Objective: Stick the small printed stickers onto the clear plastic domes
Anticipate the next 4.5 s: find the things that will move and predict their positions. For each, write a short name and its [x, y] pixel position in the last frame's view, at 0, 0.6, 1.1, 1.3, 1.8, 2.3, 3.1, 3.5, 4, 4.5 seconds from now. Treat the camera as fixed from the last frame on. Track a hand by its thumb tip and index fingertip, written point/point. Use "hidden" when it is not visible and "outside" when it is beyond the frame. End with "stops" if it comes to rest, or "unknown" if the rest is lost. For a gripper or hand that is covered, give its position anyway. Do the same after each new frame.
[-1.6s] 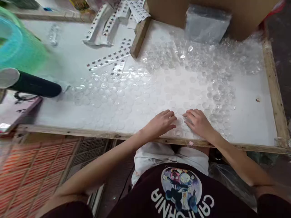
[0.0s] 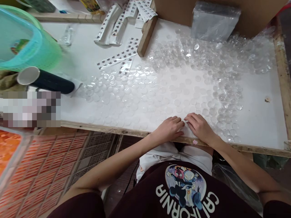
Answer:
left hand: [182, 132]/[182, 129] [181, 125]/[182, 120] [184, 130]/[188, 125] [166, 111]/[170, 108] [163, 109]/[166, 110] [162, 106]/[166, 104] [180, 132]/[181, 130] [180, 132]/[181, 131] [173, 131]/[182, 133] [181, 126]/[181, 129]
right hand: [189, 121]/[183, 122] [190, 127]/[188, 125] [194, 128]/[194, 127] [197, 127]/[196, 126] [197, 126]/[196, 127] [196, 127]/[195, 127] [198, 128]/[197, 127] [192, 128]/[187, 125] [193, 125]/[188, 123] [197, 123]/[193, 118]

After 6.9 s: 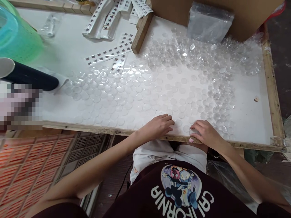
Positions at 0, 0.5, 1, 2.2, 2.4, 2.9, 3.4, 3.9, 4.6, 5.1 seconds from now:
left hand: [172, 128]/[172, 127] [174, 130]/[174, 133] [175, 127]/[176, 128] [194, 129]/[197, 126] [199, 128]/[204, 123] [190, 131]/[195, 130] [179, 128]/[183, 126] [173, 128]/[183, 120] [171, 129]/[182, 124] [195, 128]/[204, 121]
right hand: [191, 133]/[189, 131] [193, 133]/[191, 131] [193, 131]/[191, 131] [212, 125]/[208, 122] [223, 122]/[219, 119] [221, 129]/[221, 118] [233, 127]/[234, 117] [230, 128]/[239, 115] [231, 128]/[239, 116] [240, 105]/[242, 97]

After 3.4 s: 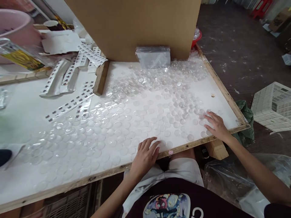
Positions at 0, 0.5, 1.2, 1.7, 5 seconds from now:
left hand: [157, 148]/[161, 143] [152, 150]/[159, 138] [152, 152]/[160, 141] [172, 140]/[177, 130] [140, 183]/[135, 196]
right hand: [205, 125]/[203, 116] [204, 127]/[206, 113] [205, 127]/[206, 114] [203, 105]/[203, 98] [189, 122]/[188, 119]

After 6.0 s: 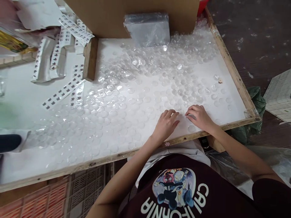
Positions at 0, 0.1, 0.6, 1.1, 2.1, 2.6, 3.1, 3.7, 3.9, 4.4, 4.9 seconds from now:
clear plastic dome: hidden hidden hidden [191, 123] [187, 124] [193, 124] [195, 118] hidden hidden hidden hidden
left hand: [177, 122]/[180, 116] [179, 122]/[182, 117] [187, 132]/[193, 130] [184, 130]/[189, 126] [182, 128]/[185, 124] [186, 129]/[187, 126] [185, 127]/[185, 130] [186, 128]/[190, 125] [190, 127]/[192, 127] [178, 111]/[177, 108] [179, 109]/[180, 103]
right hand: [186, 115]/[184, 116] [186, 114]/[183, 114] [196, 118]/[192, 119] [193, 125]/[190, 124] [186, 128]/[184, 123] [194, 126]/[192, 121] [199, 118]/[196, 116] [193, 123]/[194, 125] [195, 118]/[194, 120] [190, 111]/[187, 109] [192, 109]/[190, 104]

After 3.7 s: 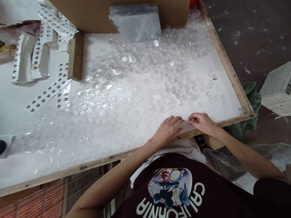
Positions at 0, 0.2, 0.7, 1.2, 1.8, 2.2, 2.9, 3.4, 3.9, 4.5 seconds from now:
clear plastic dome: hidden hidden [181, 106] [186, 103] [189, 107] hidden hidden hidden hidden hidden
left hand: [180, 127]/[184, 124] [185, 126]/[186, 126] [172, 109]/[171, 107] [173, 108]/[173, 102] [168, 105]/[170, 101] [182, 116]/[185, 113] [174, 108]/[176, 106] [173, 109]/[176, 104] [169, 109]/[172, 107] [159, 108]/[165, 106]
right hand: [187, 122]/[189, 124] [189, 117]/[189, 119] [184, 109]/[181, 108] [186, 107]/[184, 102] [189, 109]/[186, 106] [196, 110]/[193, 105] [189, 110]/[189, 106] [186, 109]/[184, 106] [178, 109]/[178, 109] [184, 107]/[184, 108]

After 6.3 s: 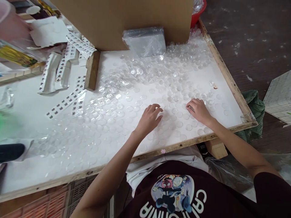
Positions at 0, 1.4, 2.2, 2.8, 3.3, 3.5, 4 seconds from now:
left hand: [162, 116]/[164, 113] [187, 112]/[185, 112] [185, 111]/[186, 113] [188, 107]/[188, 104] [197, 133]/[199, 135] [199, 129]/[203, 130] [200, 130]/[201, 130]
right hand: [188, 107]/[187, 109] [211, 107]/[210, 105] [219, 115]/[218, 115] [220, 117]/[218, 116] [206, 130]/[204, 128] [207, 128]/[206, 126] [218, 122]/[214, 120]

